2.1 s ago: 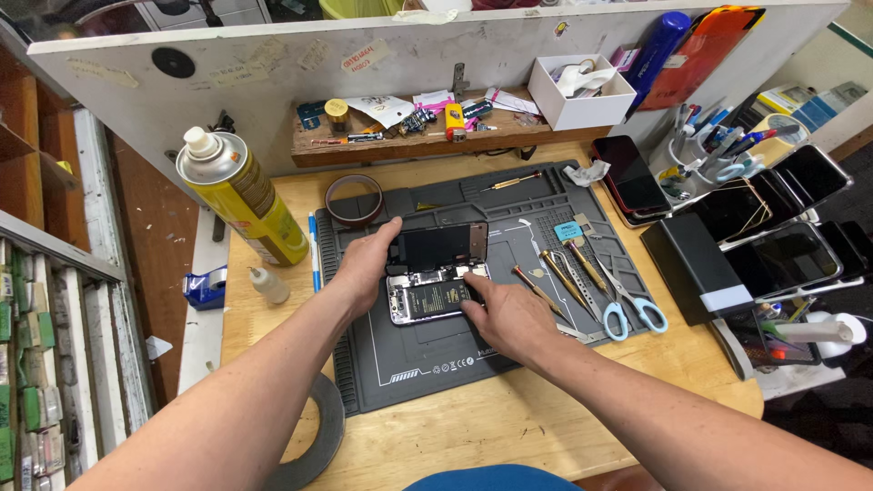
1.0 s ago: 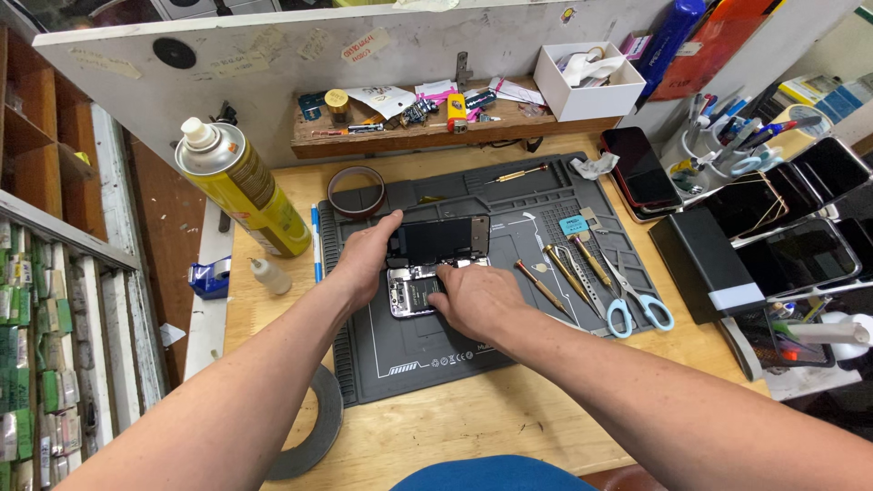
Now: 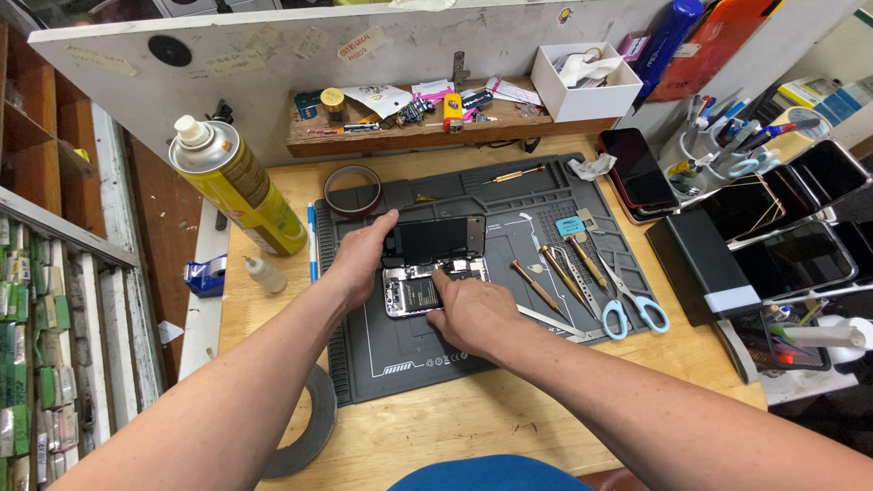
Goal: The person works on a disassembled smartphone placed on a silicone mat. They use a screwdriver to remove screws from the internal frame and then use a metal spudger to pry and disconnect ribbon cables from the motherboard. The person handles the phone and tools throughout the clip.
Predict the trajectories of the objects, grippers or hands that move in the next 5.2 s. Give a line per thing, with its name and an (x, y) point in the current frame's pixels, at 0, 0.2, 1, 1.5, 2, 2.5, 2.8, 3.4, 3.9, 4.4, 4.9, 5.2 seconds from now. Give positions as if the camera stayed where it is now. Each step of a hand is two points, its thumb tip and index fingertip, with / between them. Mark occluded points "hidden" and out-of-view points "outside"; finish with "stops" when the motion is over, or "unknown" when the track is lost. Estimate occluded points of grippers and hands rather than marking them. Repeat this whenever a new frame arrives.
left hand: (392, 212)/(407, 232) (390, 213)/(406, 231) (390, 213)/(405, 230) (408, 251)/(398, 243) (406, 248)/(399, 245) (406, 249)/(397, 248) (406, 249)/(398, 246) (407, 260)/(398, 260) (404, 244)/(409, 250) (390, 222)/(413, 242) (390, 222)/(410, 242) (389, 222)/(406, 239)
right hand: (430, 317)/(441, 272) (431, 320)/(439, 271) (458, 295)/(464, 269) (462, 300)/(464, 266) (462, 300)/(464, 266) (461, 299)/(464, 267) (462, 300)/(463, 270) (465, 298)/(465, 274) (435, 304)/(434, 278) (430, 307)/(430, 283) (555, 216)/(556, 204) (582, 214)/(594, 212)

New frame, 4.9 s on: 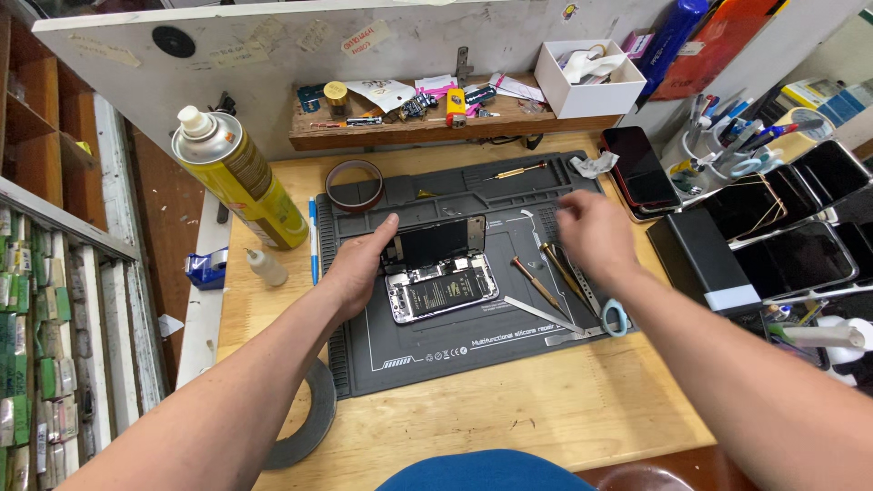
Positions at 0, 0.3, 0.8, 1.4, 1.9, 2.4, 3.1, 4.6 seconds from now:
small metal cover plate: (585, 213) (582, 212) (595, 184) (478, 263) hidden hidden (463, 286) (424, 277)
left hand: (393, 218)/(413, 238) (392, 217)/(409, 234) (392, 217)/(412, 237) (393, 219)/(413, 239) (395, 218)/(416, 241) (413, 237)/(420, 250) (408, 231)/(421, 248) (403, 225)/(419, 242)
right hand: (560, 214)/(561, 202) (586, 213)/(599, 210) (591, 191)/(601, 187) (489, 269)/(484, 263) (485, 293)/(485, 282) (485, 302)/(486, 297) (474, 289)/(474, 282) (438, 281)/(438, 277)

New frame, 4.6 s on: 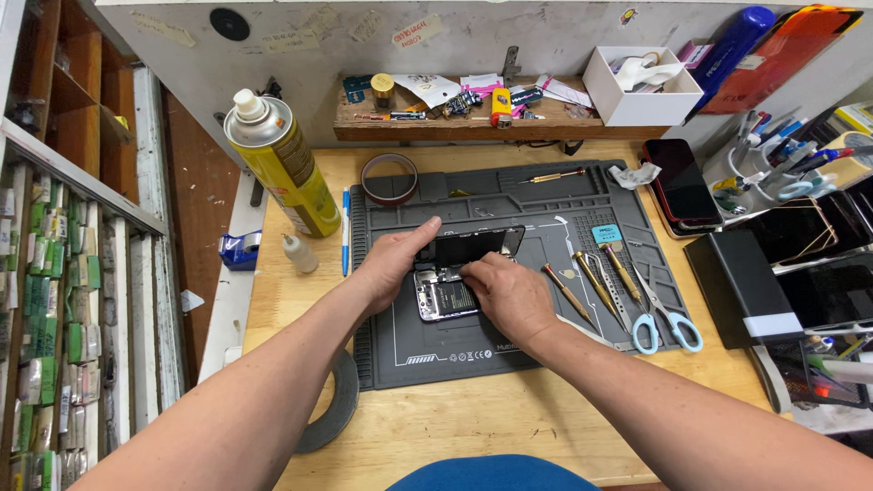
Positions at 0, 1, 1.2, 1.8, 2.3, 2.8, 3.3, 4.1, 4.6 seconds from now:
right hand: (466, 279)/(466, 276) (467, 273)/(468, 269) (468, 274)/(470, 268) (530, 249)/(533, 244) (477, 282)/(476, 269) (469, 275)/(468, 272) (467, 277)/(469, 273) (469, 286)/(468, 273) (468, 288)/(467, 276)

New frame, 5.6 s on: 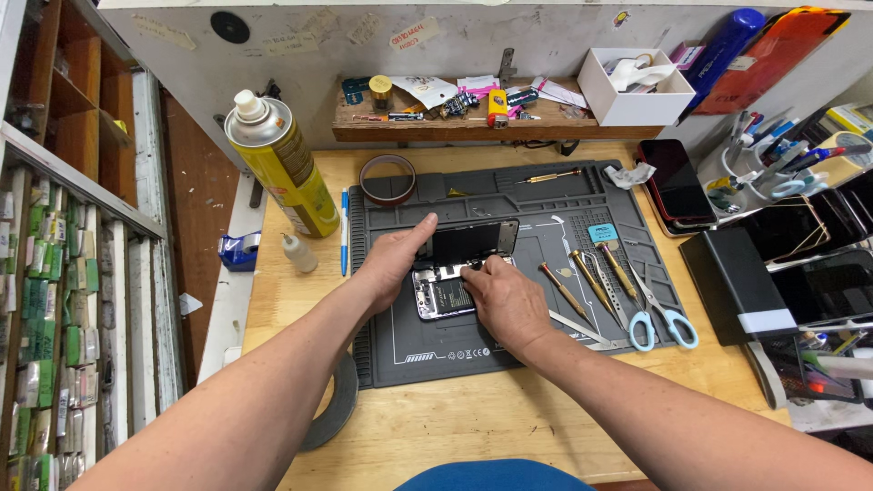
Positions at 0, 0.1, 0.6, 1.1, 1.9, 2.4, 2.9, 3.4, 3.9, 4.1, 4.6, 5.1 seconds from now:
gold screwdriver with red cap: (565, 292) (565, 292) (565, 292) (565, 292) (595, 252) (609, 248) (614, 211) (589, 197) (579, 192) (529, 183) (491, 182) (490, 181)
left hand: (432, 219)/(435, 235) (432, 219)/(437, 235) (431, 220)/(440, 237) (433, 220)/(441, 237) (431, 219)/(437, 233) (435, 221)/(440, 233) (441, 235)/(443, 259) (451, 234)/(454, 249) (460, 230)/(459, 234) (460, 228)/(456, 232) (453, 227)/(450, 217) (453, 224)/(449, 221)
right hand: (466, 288)/(464, 274) (465, 288)/(463, 276) (481, 266)/(483, 263) (588, 254)/(591, 252) (584, 258)/(590, 259) (599, 246)/(592, 250) (591, 217)/(648, 184) (572, 205)/(613, 168) (559, 197)/(607, 167) (514, 186)/(561, 154) (474, 184)/(518, 148) (473, 186)/(516, 148)

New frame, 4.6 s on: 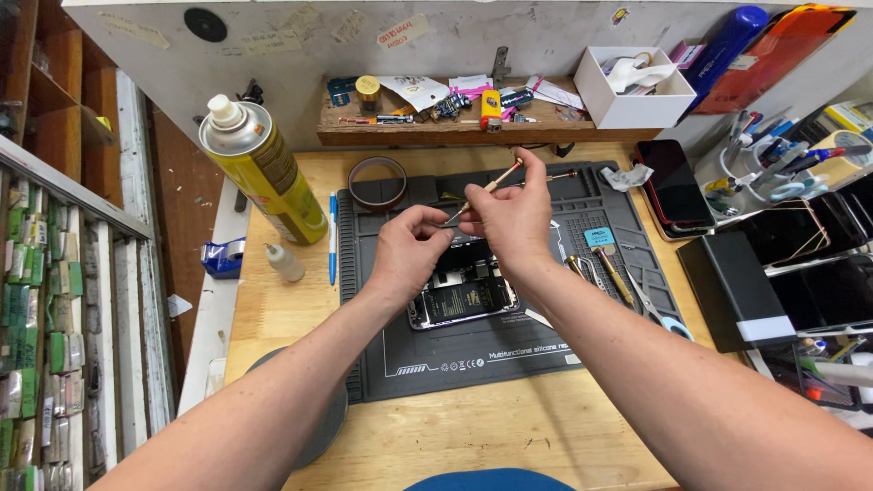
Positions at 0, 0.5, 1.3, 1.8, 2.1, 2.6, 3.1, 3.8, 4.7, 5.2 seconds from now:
gold screwdriver with red cap: (488, 188) (487, 188) (490, 185) (490, 185) (490, 185) (492, 184) (492, 185) (491, 187) (493, 187) (507, 181)
right hand: (471, 189)/(516, 151) (469, 191)/(514, 151) (475, 189)/(520, 146) (478, 190)/(522, 148) (477, 190)/(520, 148) (477, 190)/(520, 148) (478, 190)/(520, 149) (479, 190)/(523, 149) (479, 190)/(520, 150) (494, 190)/(533, 136)

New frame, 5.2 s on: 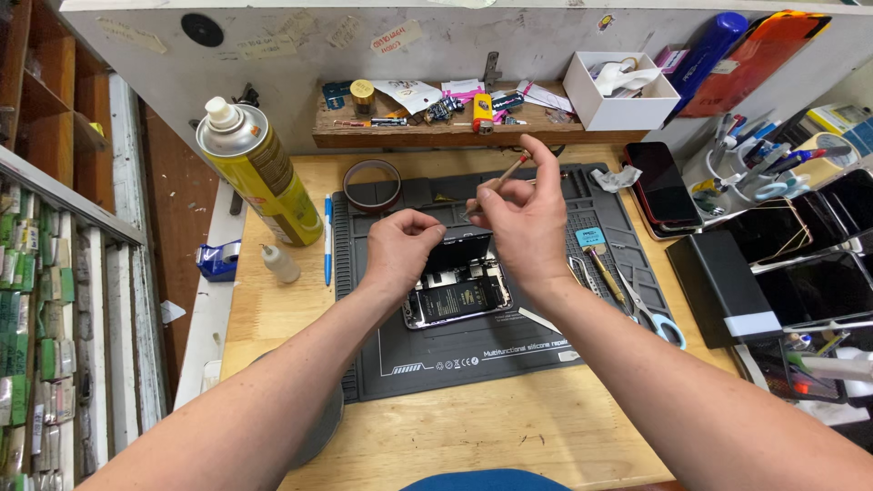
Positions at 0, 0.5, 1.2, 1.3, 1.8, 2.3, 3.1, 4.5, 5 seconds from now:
gold screwdriver with red cap: (498, 184) (490, 207) (494, 207) (493, 208) (493, 206) (489, 206) (492, 207) (511, 200) (494, 238)
yellow spray can: (262, 175) (262, 175) (262, 175) (262, 175) (262, 175) (262, 175) (361, 124) (438, 154) (438, 154)
left hand: (441, 229)/(438, 230) (442, 232)/(439, 233) (382, 257)/(384, 249) (379, 258)/(382, 249) (387, 228)/(383, 230) (295, 191)/(214, 181) (385, 133)/(334, 70) (392, 222)/(379, 203) (434, 308)/(443, 290)
right hand: (486, 193)/(523, 142) (480, 212)/(507, 163) (482, 213)/(514, 167) (483, 213)/(514, 167) (482, 213)/(514, 167) (480, 211)/(509, 165) (481, 211)/(511, 166) (501, 205)/(536, 158) (477, 255)/(498, 217)

